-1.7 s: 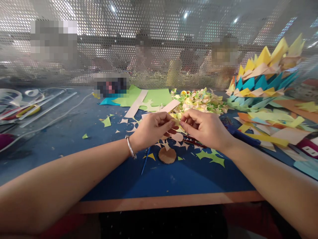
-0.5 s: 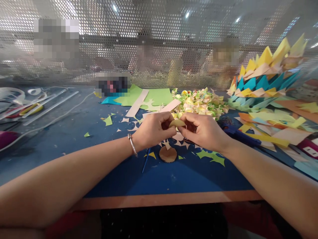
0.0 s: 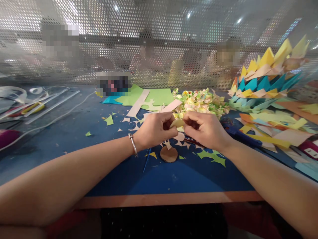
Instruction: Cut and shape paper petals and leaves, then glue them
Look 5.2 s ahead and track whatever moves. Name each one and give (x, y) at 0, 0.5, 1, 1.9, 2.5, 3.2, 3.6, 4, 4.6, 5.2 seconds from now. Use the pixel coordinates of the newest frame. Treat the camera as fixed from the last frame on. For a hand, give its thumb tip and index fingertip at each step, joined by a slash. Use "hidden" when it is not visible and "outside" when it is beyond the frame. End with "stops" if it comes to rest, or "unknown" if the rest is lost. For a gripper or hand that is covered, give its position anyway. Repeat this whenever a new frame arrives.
left hand: (173, 130)/(168, 131) (173, 133)/(170, 134) (173, 132)/(168, 134) (177, 127)/(177, 128) (177, 125)/(174, 128) (179, 122)/(180, 126) (186, 129)/(182, 129) (183, 128)/(181, 129) (182, 130)/(180, 132) (182, 130)/(175, 136)
right hand: (185, 129)/(189, 130) (183, 131)/(186, 133) (184, 131)/(189, 134) (185, 132)/(189, 133) (186, 124)/(188, 127) (183, 125)/(184, 127) (182, 126)/(184, 125) (179, 126)/(182, 122) (180, 126)/(183, 126) (180, 127)/(183, 127)

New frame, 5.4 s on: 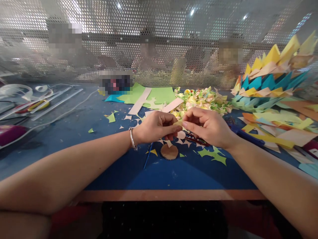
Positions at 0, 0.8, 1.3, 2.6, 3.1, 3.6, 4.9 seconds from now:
small yellow paper petal: (179, 123) (166, 131) (166, 133) (166, 133) hidden hidden hidden
small pale pink paper petal: (181, 135) (181, 135) (179, 135) (175, 121) (181, 119) (179, 122) (176, 122)
left hand: (184, 129)/(176, 135) (172, 125)/(166, 130) (173, 129)/(167, 134) (174, 118)/(174, 119) (178, 121)/(184, 125) (180, 126)/(182, 129) (176, 129)/(176, 128)
right hand: (182, 125)/(185, 126) (180, 133)/(184, 133) (181, 133)/(183, 133) (183, 122)/(183, 124) (183, 122)/(186, 124) (181, 123)/(185, 124) (179, 126)/(182, 128)

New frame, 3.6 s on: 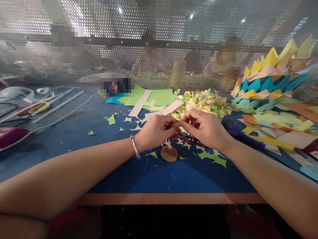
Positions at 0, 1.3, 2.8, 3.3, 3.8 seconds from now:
small pale pink paper petal: (178, 124) (175, 125) (175, 130) (174, 127) (174, 126)
left hand: (180, 128)/(181, 131) (175, 131)/(175, 130) (173, 131)/(167, 132) stops

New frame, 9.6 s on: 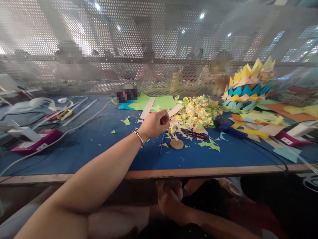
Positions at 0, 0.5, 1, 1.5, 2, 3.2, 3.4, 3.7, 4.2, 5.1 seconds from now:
small pale pink paper petal: (168, 119) (169, 121) (169, 119) (168, 121) (171, 121) (173, 116) (172, 117) (173, 118) (174, 118) (176, 118)
left hand: (166, 125)/(167, 125) (167, 125)/(167, 125) (167, 123)/(167, 124) (167, 125)/(166, 126) (173, 123)/(170, 125) (172, 118)/(170, 120) (173, 119)/(170, 119) (171, 117)/(171, 120) (173, 118)/(173, 119) (179, 120)/(178, 118)

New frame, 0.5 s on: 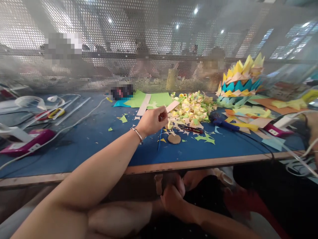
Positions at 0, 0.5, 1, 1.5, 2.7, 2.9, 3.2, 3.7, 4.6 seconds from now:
small pale pink paper petal: (166, 117) (166, 114) (166, 117) (169, 117) (171, 112) (170, 112) (170, 113) (172, 113) (174, 113)
left hand: (165, 120)/(165, 121) (164, 119)/(164, 119) (164, 120)/(164, 121) (171, 119)/(168, 120) (169, 114)/(167, 115) (171, 115)/(168, 114) (168, 113)/(168, 115) (171, 114)/(171, 114) (177, 115)/(176, 113)

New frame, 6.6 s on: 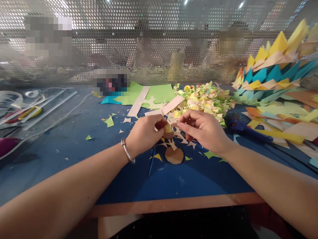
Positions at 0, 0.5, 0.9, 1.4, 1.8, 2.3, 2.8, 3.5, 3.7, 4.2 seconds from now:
small yellow paper petal: (168, 130) (173, 128) (173, 125) (172, 124) (173, 125) (174, 123) (174, 123) (171, 125) (172, 126) (179, 121)
small pale pink paper petal: (174, 125) (175, 126) (174, 127) (174, 126) (174, 127) (175, 127) (174, 128) (171, 122) (172, 123) (179, 119)
left hand: (164, 129)/(169, 130) (172, 129)/(173, 127) (171, 127)/(169, 127) (174, 128)/(171, 125) (175, 124)/(169, 124) (176, 124)/(170, 124) (177, 125)/(171, 123) (173, 129)/(168, 122) (175, 130)/(171, 123) (173, 128)/(178, 127)

